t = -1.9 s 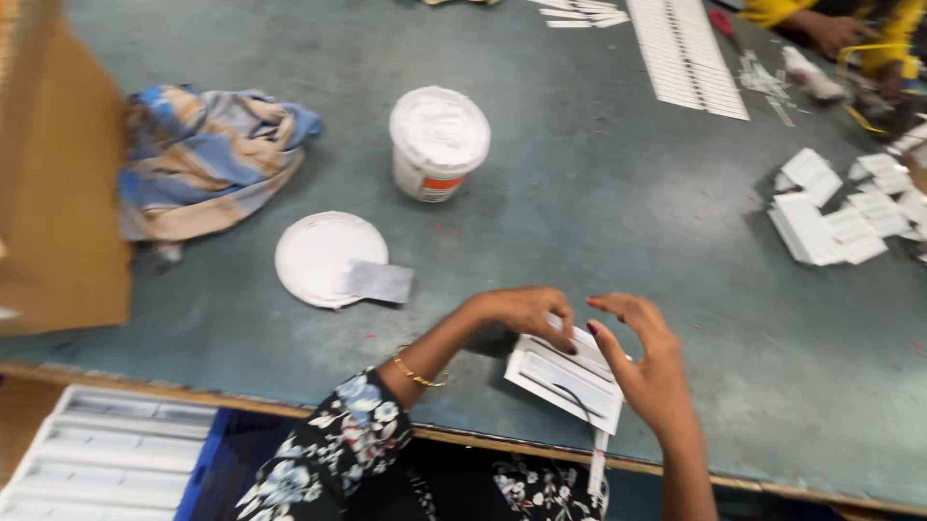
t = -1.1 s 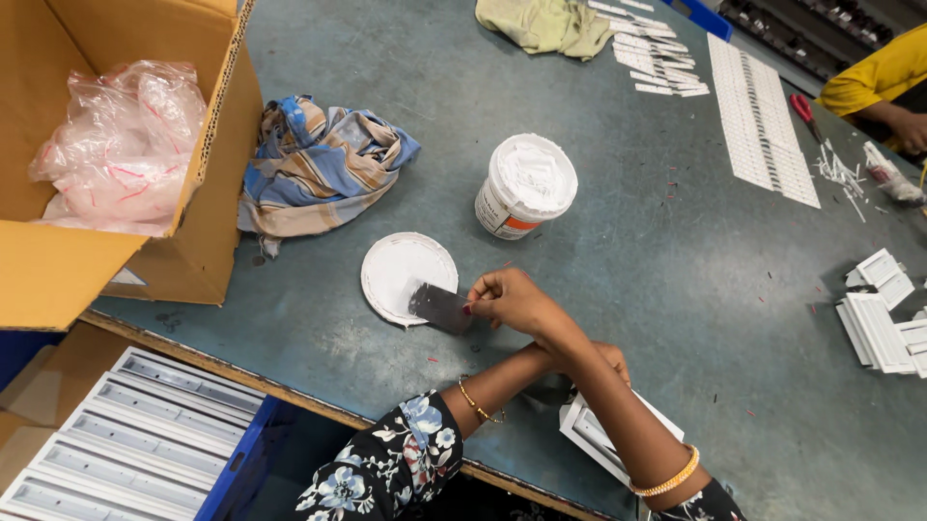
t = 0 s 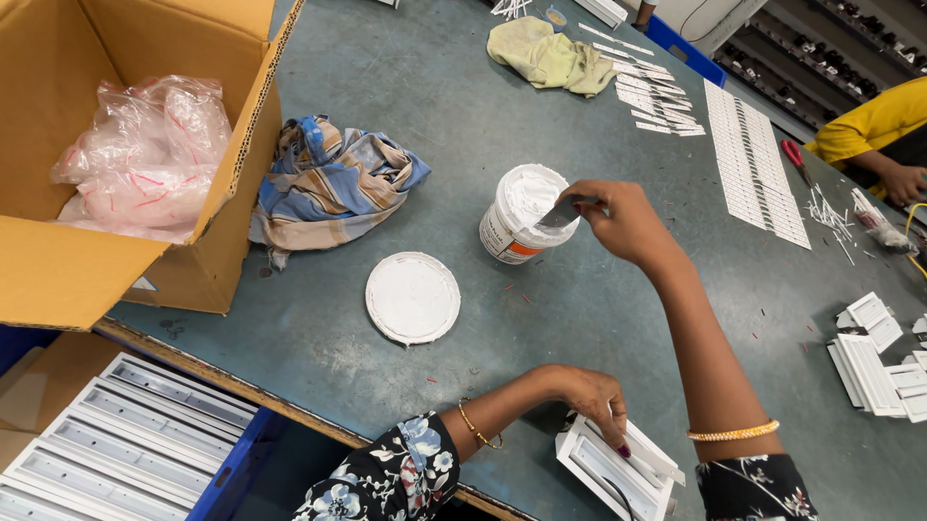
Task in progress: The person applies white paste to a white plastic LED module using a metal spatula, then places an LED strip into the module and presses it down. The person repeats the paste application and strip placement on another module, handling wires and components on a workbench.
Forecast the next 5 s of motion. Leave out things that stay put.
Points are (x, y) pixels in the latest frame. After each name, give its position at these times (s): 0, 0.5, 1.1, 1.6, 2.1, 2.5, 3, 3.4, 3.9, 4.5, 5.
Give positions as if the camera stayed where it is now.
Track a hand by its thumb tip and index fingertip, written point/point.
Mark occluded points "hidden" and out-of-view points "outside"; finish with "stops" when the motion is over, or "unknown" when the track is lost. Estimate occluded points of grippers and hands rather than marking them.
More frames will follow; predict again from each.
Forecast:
flat metal spatula: (565, 210) (566, 195) (561, 222) (538, 206) (534, 204) (537, 204) (539, 205) (552, 210) (654, 294) (689, 491) (654, 458)
white LED strip: (650, 450) (647, 451) (649, 465) (625, 434) (624, 435) (624, 436) (625, 443) stops
left hand: (617, 457)/(608, 442) (612, 459)/(606, 444) (613, 471)/(607, 451) (595, 444)/(590, 431) (593, 445)/(589, 432) (594, 446)/(589, 434) (594, 452)/(589, 440) (593, 451)/(586, 438) (586, 448)/(591, 436) (578, 455)/(590, 440) (581, 456)/(592, 437)
right hand: (581, 208)/(561, 193) (576, 190)/(563, 165) (575, 214)/(557, 188) (554, 199)/(546, 179) (552, 193)/(547, 175) (556, 194)/(546, 174) (554, 192)/(551, 176) (572, 200)/(572, 190) (693, 310)/(694, 293) (687, 518)/(695, 497) (652, 505)/(650, 466)

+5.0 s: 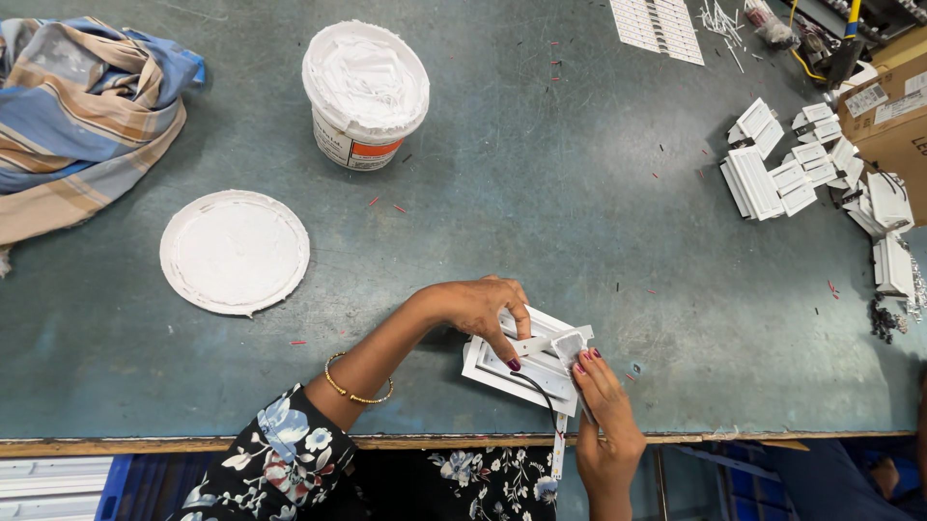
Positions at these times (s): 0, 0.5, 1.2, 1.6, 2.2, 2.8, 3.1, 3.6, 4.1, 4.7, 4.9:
flat metal spatula: (578, 365) (572, 362) (571, 356) (572, 357) (579, 353) (583, 350) (579, 355) (589, 340) (591, 351) (554, 346) (550, 346)
white LED strip: (545, 343) (542, 343) (549, 336) (546, 337) (550, 334) (548, 333) (547, 335) (550, 328) (551, 323) stops
left hand: (509, 371)/(519, 344) (508, 369)/(520, 343) (533, 352)/(523, 349) (530, 342)/(529, 347) (526, 347)/(525, 348) (527, 348)/(528, 347) (524, 347)/(527, 345) (524, 340)/(525, 340) (524, 335)/(528, 337) (518, 326)/(528, 326) (519, 325)/(530, 326)
right hand: (587, 400)/(578, 365) (585, 400)/(570, 363) (580, 389)/(571, 355) (584, 396)/(570, 357) (595, 381)/(579, 350) (606, 382)/(586, 348) (597, 382)/(579, 351) (608, 366)/(590, 337) (608, 377)/(596, 348) (569, 370)/(558, 345) (563, 375)/(551, 348)

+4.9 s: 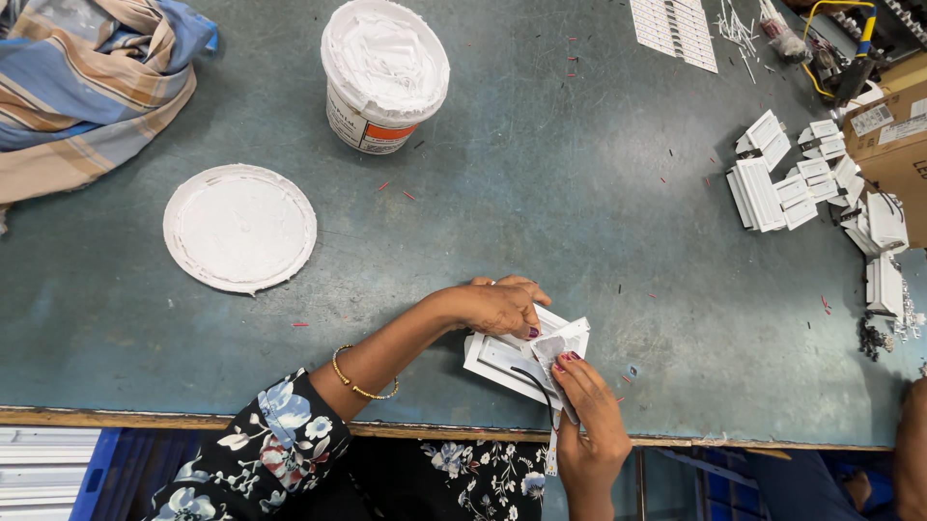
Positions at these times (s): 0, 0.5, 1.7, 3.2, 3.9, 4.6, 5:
flat metal spatula: (556, 365) (543, 371) (540, 386) (589, 360) (607, 345) (608, 356) (588, 366)
left hand: (525, 341)/(536, 342) (534, 339)/(530, 341) (524, 344)/(533, 315) (524, 375)/(528, 356) stops
right hand: (567, 395)/(558, 367) (554, 404)/(545, 376) (553, 416)/(547, 391) (593, 373)/(605, 353) (610, 357)/(623, 340) (611, 370)/(625, 353) (591, 383)/(605, 365)

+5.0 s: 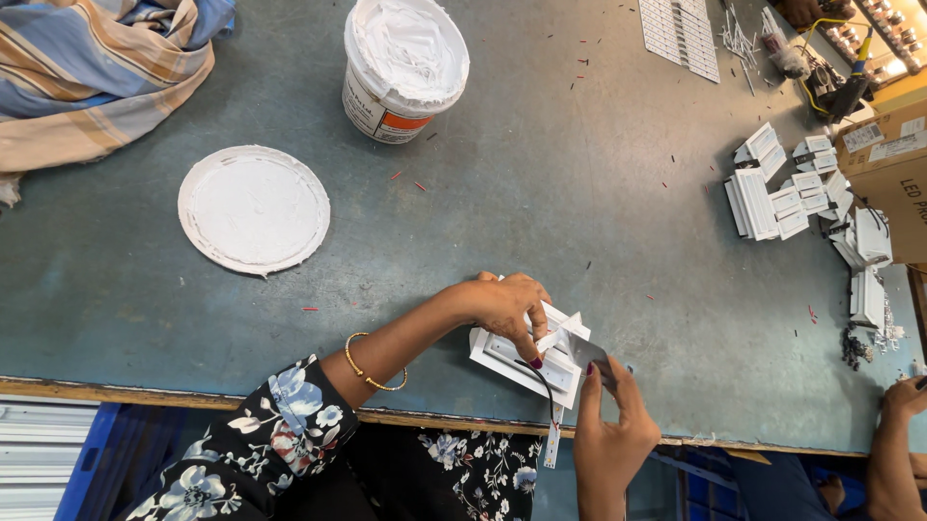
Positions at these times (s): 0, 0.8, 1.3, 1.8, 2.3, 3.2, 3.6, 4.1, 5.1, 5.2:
flat metal spatula: (591, 357) (580, 360) (577, 364) (590, 375) (623, 338) (603, 343) (584, 345) (582, 355) (613, 286) (549, 271)
right hand: (593, 374)/(607, 357) (588, 380)/(602, 364) (581, 386)/(591, 371) (600, 396)/(615, 378) (632, 353)/(643, 339) (608, 354)/(618, 337) (590, 362)/(601, 349) (586, 375)/(595, 362) (624, 297)/(644, 268) (567, 287)/(586, 240)

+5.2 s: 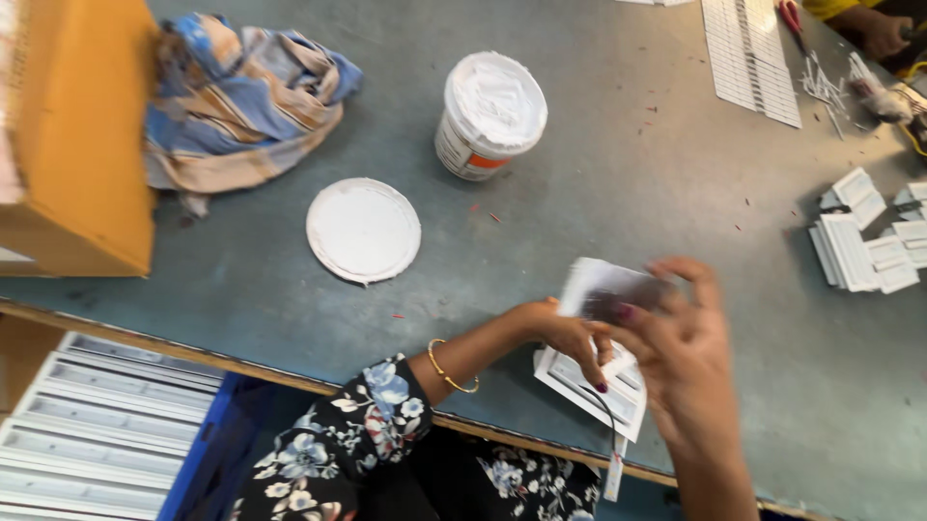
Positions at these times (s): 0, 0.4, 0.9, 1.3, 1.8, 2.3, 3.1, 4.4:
flat metal spatula: (616, 294) (446, 238) (421, 257) stops
white LED strip: (617, 365) (630, 352) (604, 363) (609, 361) (607, 356) (606, 346) stops
left hand: (597, 390)/(586, 374) (586, 364)/(582, 350) (577, 381)/(577, 367) (577, 377)/(585, 368) (575, 360)/(570, 351) (579, 332)/(559, 328) (577, 319)/(564, 308) (573, 324)/(565, 318)
right hand: (632, 311)/(650, 269) (464, 234)/(456, 213) (568, 264)/(562, 232) (654, 378)/(641, 354) (656, 379)/(645, 363) (658, 376)/(642, 369) (660, 375)/(641, 372) (653, 378)/(643, 356)

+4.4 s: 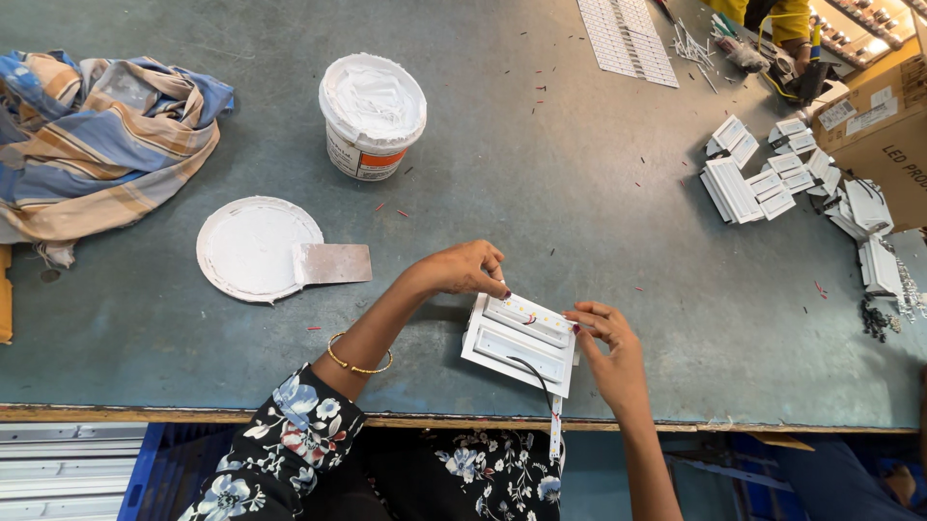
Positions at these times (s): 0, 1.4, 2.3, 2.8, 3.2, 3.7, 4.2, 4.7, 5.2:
white plastic LED module: (520, 342) (520, 342) (520, 342) (520, 342) (520, 342) (520, 342) (520, 342) (524, 343) (523, 370)
white LED strip: (535, 314) (535, 316) (528, 314) (528, 315) (531, 317) (530, 318) (530, 321) (530, 320) (525, 348)
left hand: (500, 298)/(494, 295) (503, 301)/(494, 299) (495, 299)/(490, 292) (506, 297)/(502, 294) (507, 315)/(501, 304) (501, 311)/(499, 310) (500, 316)/(512, 316) (506, 376)/(512, 317) (474, 403)/(510, 340)
right hand: (580, 332)/(567, 314) (567, 339)/(577, 299) (554, 340)/(560, 301) (557, 339)/(560, 299) (558, 335)/(561, 299) (559, 333)/(558, 299) (560, 333)/(554, 295) (582, 368)/(563, 308) (576, 396)/(569, 338)

